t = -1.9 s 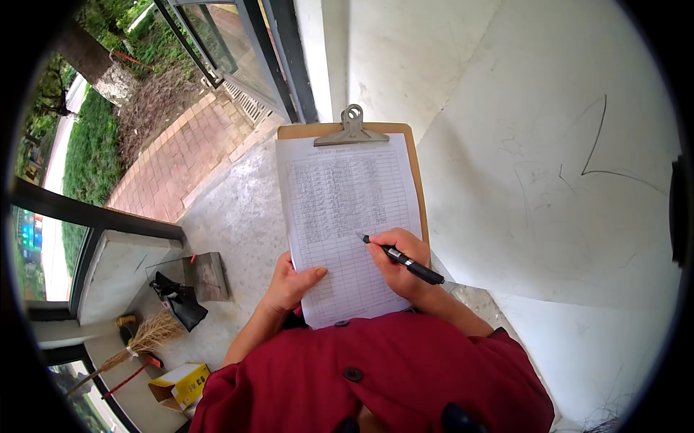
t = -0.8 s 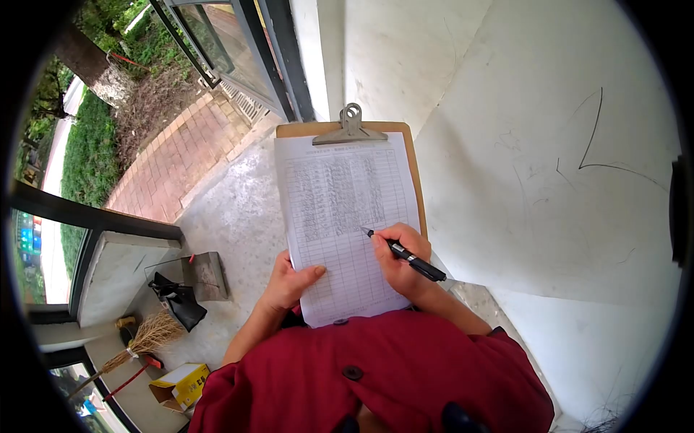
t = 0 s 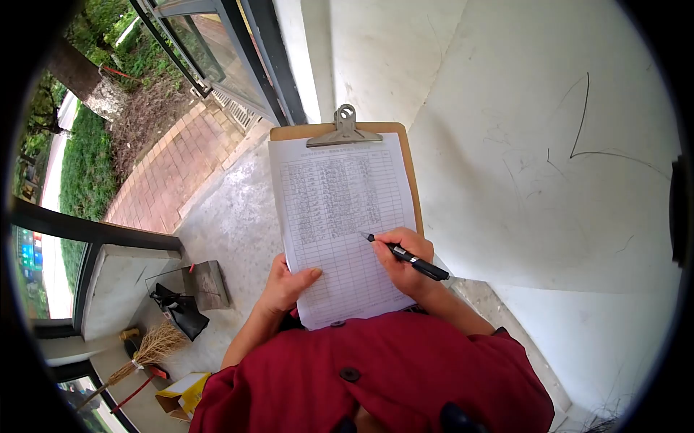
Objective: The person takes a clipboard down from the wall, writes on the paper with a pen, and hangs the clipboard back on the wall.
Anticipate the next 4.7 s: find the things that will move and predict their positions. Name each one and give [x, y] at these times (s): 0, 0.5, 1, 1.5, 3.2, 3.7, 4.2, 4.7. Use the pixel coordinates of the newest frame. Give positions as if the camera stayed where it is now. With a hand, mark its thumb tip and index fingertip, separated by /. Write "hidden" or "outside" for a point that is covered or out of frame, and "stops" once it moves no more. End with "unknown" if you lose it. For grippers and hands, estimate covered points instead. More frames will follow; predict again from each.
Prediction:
black pen: [408, 257] [410, 252] [409, 248] [416, 250] [419, 247] [425, 251] stops
right hand: [377, 244]/[382, 240] [379, 238]/[384, 236] [381, 232]/[386, 231] [390, 235]/[395, 232] [395, 228]/[399, 230] [398, 232]/[403, 235] [401, 232]/[406, 235] [403, 229]/[407, 234]

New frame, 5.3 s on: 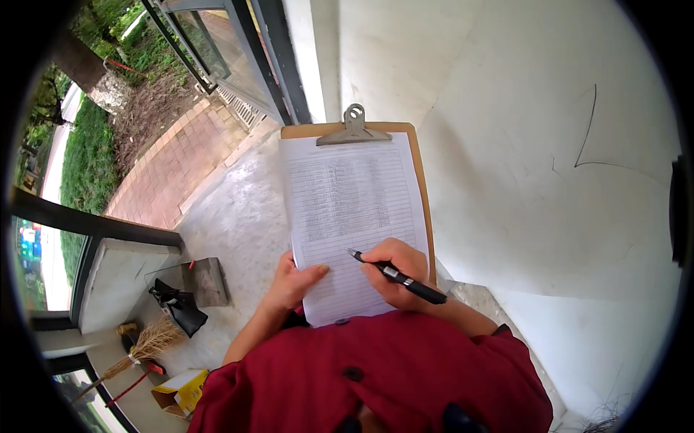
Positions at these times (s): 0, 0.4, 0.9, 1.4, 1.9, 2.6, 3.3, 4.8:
black pen: [396, 276] [359, 270] [355, 271] [354, 271] [356, 270] [355, 266] [360, 268] [374, 272]
right hand: [366, 266]/[370, 257] [330, 261]/[331, 252] [326, 262]/[327, 253] [324, 261]/[326, 253] [325, 261]/[327, 253] [324, 257]/[328, 250] [329, 256]/[334, 252] [340, 260]/[345, 254]

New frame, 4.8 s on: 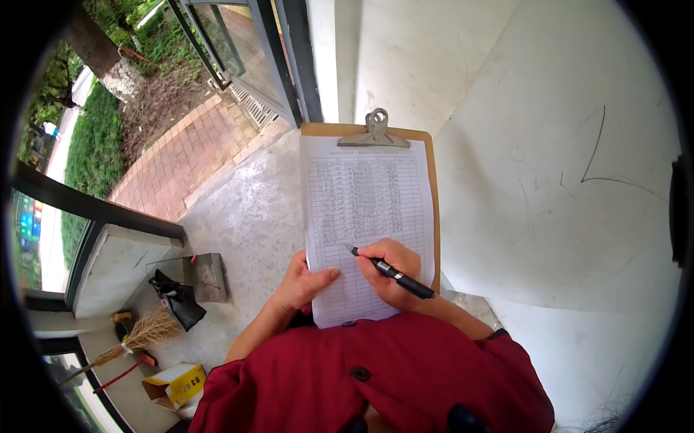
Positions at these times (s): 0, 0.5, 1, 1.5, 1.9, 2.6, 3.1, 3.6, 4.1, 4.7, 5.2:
black pen: [391, 272] [396, 271] [412, 269] [408, 274] [408, 275] [407, 272] stops
right hand: [360, 259]/[365, 253] [366, 255]/[370, 252] [379, 253]/[384, 250] [380, 262]/[385, 256] [378, 264]/[384, 256] unknown

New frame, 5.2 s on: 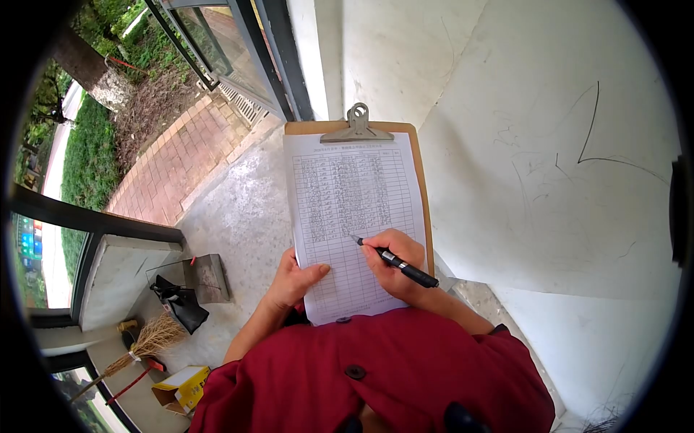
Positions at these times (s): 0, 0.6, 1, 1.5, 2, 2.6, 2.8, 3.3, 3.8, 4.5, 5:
black pen: [396, 262] [399, 260] [400, 260] [406, 256] [410, 257] [405, 257] [405, 257] [407, 253] [408, 250] [412, 250] [421, 254]
right hand: [366, 249]/[371, 246] [368, 248]/[374, 244] [370, 246]/[375, 244] [376, 242]/[380, 240] [379, 246]/[386, 241] [375, 246]/[382, 242] [375, 246]/[382, 241] [377, 241]/[383, 238] [377, 239]/[383, 236] [381, 237]/[387, 236] [389, 239]/[394, 237]

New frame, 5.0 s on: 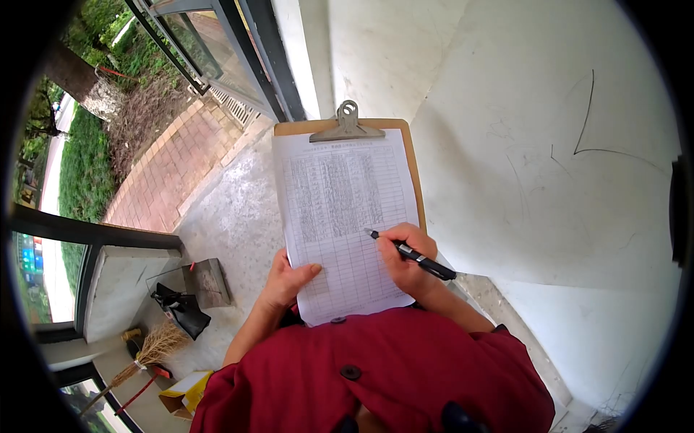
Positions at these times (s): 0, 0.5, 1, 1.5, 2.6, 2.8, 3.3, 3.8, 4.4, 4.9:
right hand: [380, 240]/[385, 239] [383, 248]/[389, 243] [385, 245]/[390, 239] [385, 238]/[390, 233] [397, 242]/[403, 236] [396, 241]/[402, 235] [397, 240]/[403, 236] [397, 240]/[402, 235] stops

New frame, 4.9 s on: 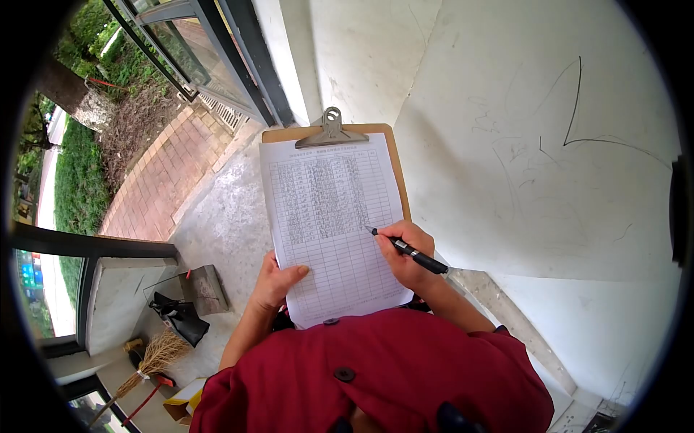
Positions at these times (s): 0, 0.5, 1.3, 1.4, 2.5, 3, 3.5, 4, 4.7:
brown clipboard with paper form: [336, 221] [335, 220] [333, 218] [333, 218] [335, 219] [334, 220] [334, 221] [335, 220] [364, 215]
black pen: [409, 250] [409, 249] [406, 247] [407, 246] [411, 246] [411, 246] [419, 247] [462, 217] [457, 220]
right hand: [380, 237]/[384, 233] [381, 235]/[385, 232] [378, 233]/[382, 231] [377, 233]/[381, 231] [382, 232]/[387, 233] [383, 231]/[388, 234] [394, 232]/[397, 228] [444, 193]/[439, 190] [429, 202]/[423, 196]

